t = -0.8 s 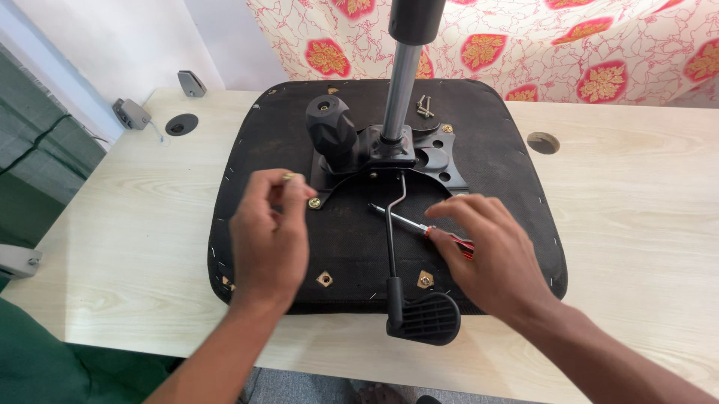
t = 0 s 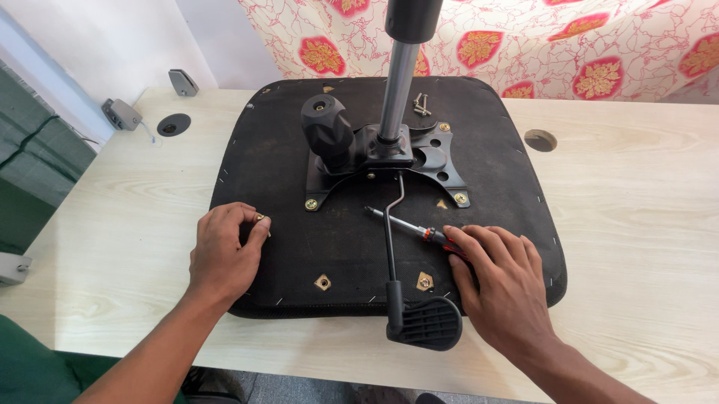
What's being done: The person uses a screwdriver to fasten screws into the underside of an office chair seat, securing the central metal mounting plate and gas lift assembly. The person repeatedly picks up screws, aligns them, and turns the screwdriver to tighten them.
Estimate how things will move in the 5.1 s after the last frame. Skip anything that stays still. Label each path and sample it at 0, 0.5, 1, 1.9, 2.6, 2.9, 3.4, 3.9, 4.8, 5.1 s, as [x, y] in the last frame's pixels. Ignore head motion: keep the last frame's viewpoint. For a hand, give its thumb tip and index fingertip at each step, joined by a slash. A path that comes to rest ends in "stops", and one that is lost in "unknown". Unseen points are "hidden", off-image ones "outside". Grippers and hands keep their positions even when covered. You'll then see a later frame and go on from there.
red and black screwdriver: [431, 235] [431, 235] [468, 224] [438, 180] [362, 215] [351, 212] [346, 207] [343, 206] [336, 213] [331, 215]
small brass screw: [263, 221] [269, 235] [305, 244] [343, 274] stops
left hand: [268, 223]/[263, 232] [272, 237]/[267, 243] [312, 250]/[301, 256] [346, 281]/[343, 273] [345, 283]/[336, 267] [345, 284]/[337, 273] [344, 286]/[337, 274] [344, 287]/[337, 272] [343, 286]/[335, 263] [342, 288]/[334, 254]
right hand: [451, 261]/[451, 231] [464, 260]/[458, 234] [493, 248]/[499, 212] [455, 159]/[503, 87] [366, 209]/[383, 137] [353, 209]/[363, 138] [348, 204]/[361, 134] [350, 209]/[353, 135] [347, 217]/[335, 141] [334, 222]/[326, 139]

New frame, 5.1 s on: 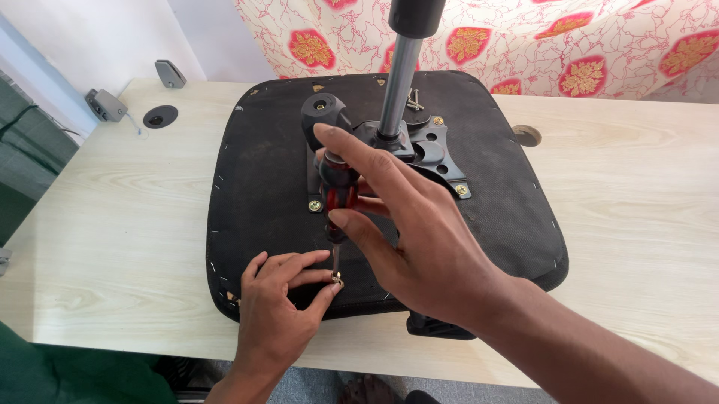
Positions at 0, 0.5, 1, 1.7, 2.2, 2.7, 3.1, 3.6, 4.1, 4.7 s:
red and black screwdriver: [337, 211] [340, 216] [328, 212] [328, 206] [329, 218] [328, 211] [323, 213] [326, 212] [321, 213] [320, 216]
left hand: [336, 286]/[328, 252] [337, 284]/[328, 261] [339, 285]/[330, 271] stops
right hand: [333, 219]/[326, 133] [323, 229]/[321, 147] [309, 226]/[303, 140] [310, 226]/[300, 149] [316, 210]/[306, 142] [306, 217]/[297, 148] [313, 218]/[300, 151] [310, 224]/[294, 156] [300, 223]/[298, 156] [305, 217]/[300, 152]

